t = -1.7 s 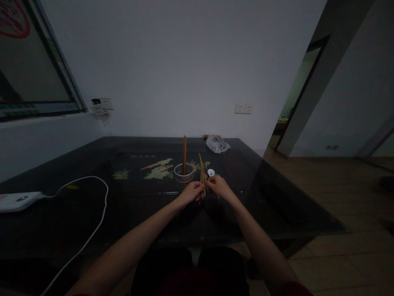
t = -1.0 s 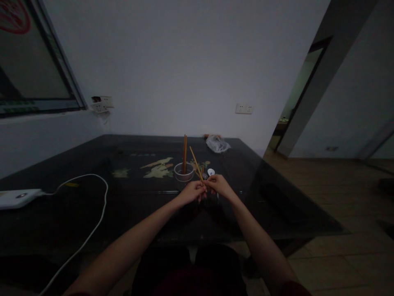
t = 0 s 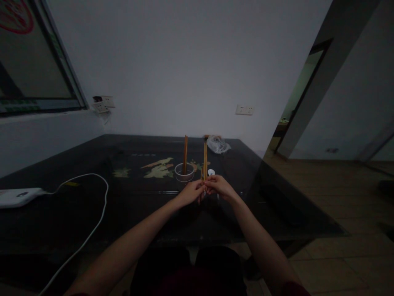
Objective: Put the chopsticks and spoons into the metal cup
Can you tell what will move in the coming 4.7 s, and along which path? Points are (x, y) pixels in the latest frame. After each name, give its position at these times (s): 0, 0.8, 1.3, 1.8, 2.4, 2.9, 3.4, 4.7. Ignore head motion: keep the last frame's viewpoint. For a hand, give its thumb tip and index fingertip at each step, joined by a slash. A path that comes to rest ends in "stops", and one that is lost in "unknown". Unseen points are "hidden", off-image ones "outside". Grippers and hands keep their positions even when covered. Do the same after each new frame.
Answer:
pair of wooden chopsticks: (204, 169) (207, 164) (191, 174) (187, 178) (188, 175) (187, 176) (172, 142) (181, 158)
left hand: (208, 186)/(206, 189) (203, 183)/(202, 187) (192, 164)/(191, 159) (187, 163)/(187, 162) (190, 164)/(189, 165) (190, 161)/(189, 162) (171, 125)/(170, 127) (183, 146)/(182, 149)
right hand: (202, 182)/(206, 183) (204, 181)/(205, 180) (191, 194)/(195, 192) (188, 198)/(190, 197) (190, 200)/(188, 196) (194, 193)/(193, 187) (192, 186)/(196, 169) (182, 187)/(188, 167)

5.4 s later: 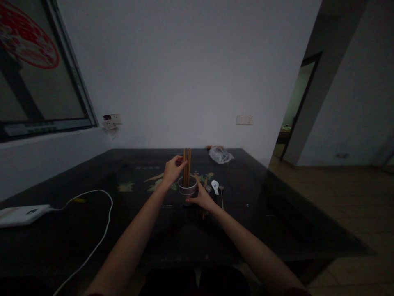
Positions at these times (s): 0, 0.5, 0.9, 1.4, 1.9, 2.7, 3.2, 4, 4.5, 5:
pair of wooden chopsticks: (204, 197) (204, 197) (204, 197) (204, 197) (204, 197) (204, 197) (204, 197) (200, 192) (202, 182) (199, 185)
left hand: (187, 162)/(185, 160) (175, 170)/(176, 169) (184, 192)/(188, 191) (207, 220)/(212, 209) (206, 219)/(211, 207) (205, 219)/(210, 211) (204, 216)/(209, 211) (204, 215)/(208, 214) (205, 213)/(208, 212) (202, 204)/(201, 199)
right hand: (185, 202)/(191, 178) (190, 202)/(192, 178) (208, 183)/(206, 179) (208, 193)/(208, 192) (208, 193)/(208, 193) (208, 189)/(209, 191) (205, 181)/(207, 181) (200, 181)/(203, 181) (205, 173)/(204, 174) (204, 177)/(205, 183)

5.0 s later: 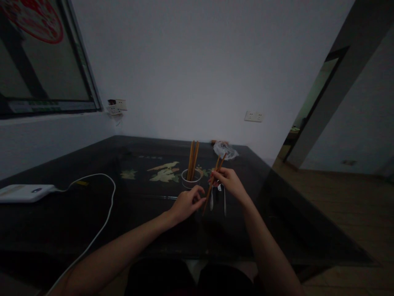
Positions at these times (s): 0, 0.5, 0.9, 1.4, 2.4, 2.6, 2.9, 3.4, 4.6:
pair of wooden chopsticks: (212, 183) (209, 181) (208, 182) (219, 151) (198, 163) (198, 164) (198, 164) (197, 163) hidden
left hand: (206, 200)/(205, 194) (205, 199)/(205, 200) (205, 200)/(206, 200) (183, 171)/(182, 162) (193, 192)/(190, 174) (193, 192)/(191, 174) (193, 192)/(191, 174) (193, 192)/(191, 173) (196, 188)/(201, 182)
right hand: (211, 172)/(211, 179) (204, 181)/(205, 182) (205, 183)/(204, 184) (215, 151)/(214, 151) (197, 164)/(198, 163) (198, 164)/(199, 162) (198, 163)/(199, 161) (196, 163)/(195, 160) (230, 181)/(229, 184)

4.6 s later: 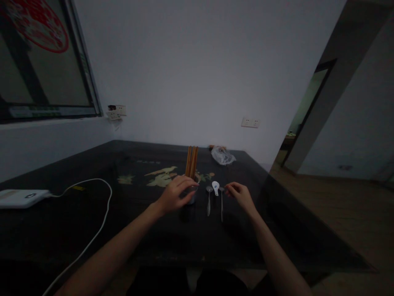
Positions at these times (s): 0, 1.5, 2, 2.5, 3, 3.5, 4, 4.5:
metal spoon: (209, 201) (212, 202) (202, 197) (171, 164) (173, 167) (180, 170) (182, 173) (184, 176)
left hand: (193, 193)/(197, 187) (208, 210)/(209, 208) (208, 201)/(202, 205) (173, 162)/(173, 164) (172, 163)/(170, 163) (181, 168)/(178, 167) (183, 171)/(180, 168) (184, 174)/(183, 177)
right hand: (227, 186)/(225, 189) (228, 193)/(227, 195) (226, 190)/(225, 191) (200, 196)/(200, 179) (192, 202)/(196, 179) (188, 198)/(195, 179) (185, 197)/(193, 176) (186, 198)/(193, 176)

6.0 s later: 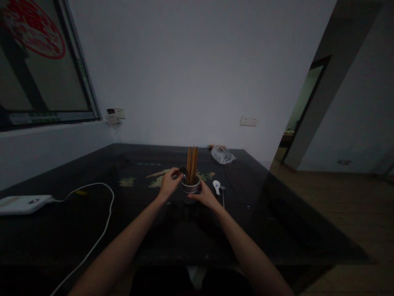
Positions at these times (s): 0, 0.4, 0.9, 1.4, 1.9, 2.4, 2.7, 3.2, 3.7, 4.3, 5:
slender metal spoon: (224, 199) (224, 199) (224, 199) (224, 199) (222, 203) (229, 200) (227, 169) (198, 165) (193, 174) (200, 175) (201, 175)
left hand: (183, 175)/(182, 172) (180, 171)/(179, 167) (169, 164)/(169, 163) (175, 168)/(176, 169) (188, 182)/(182, 168) (190, 198)/(191, 178) (191, 197)/(192, 179) (192, 198)/(193, 179) stops
right hand: (188, 197)/(194, 176) (188, 198)/(193, 176) (200, 193)/(201, 177) (224, 186)/(226, 187) (221, 193)/(225, 190) (228, 187)/(228, 189) (229, 168)/(230, 172) (208, 160)/(208, 164) (194, 173)/(195, 172) (202, 172)/(203, 176) (206, 168)/(211, 161)

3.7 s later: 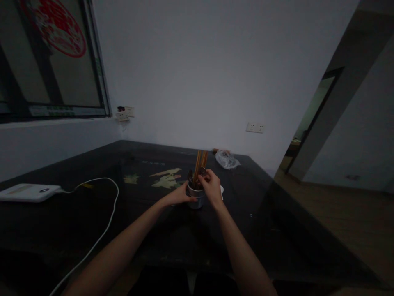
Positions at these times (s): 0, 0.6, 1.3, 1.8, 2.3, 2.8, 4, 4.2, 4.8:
left hand: (197, 202)/(197, 183) (198, 202)/(198, 183) (198, 203)/(198, 183) (194, 197)/(193, 180) (190, 192)/(191, 176) (186, 176)/(185, 166) (220, 188)/(220, 183) (219, 190)/(218, 187) (221, 192)/(220, 191)
right hand: (199, 176)/(200, 175) (207, 176)/(207, 179) (211, 173)/(216, 165) (229, 185)/(228, 186) (227, 187)/(226, 190) (227, 190)/(227, 192) (230, 197)/(232, 197) (230, 197)/(232, 197) (234, 194)/(236, 196)

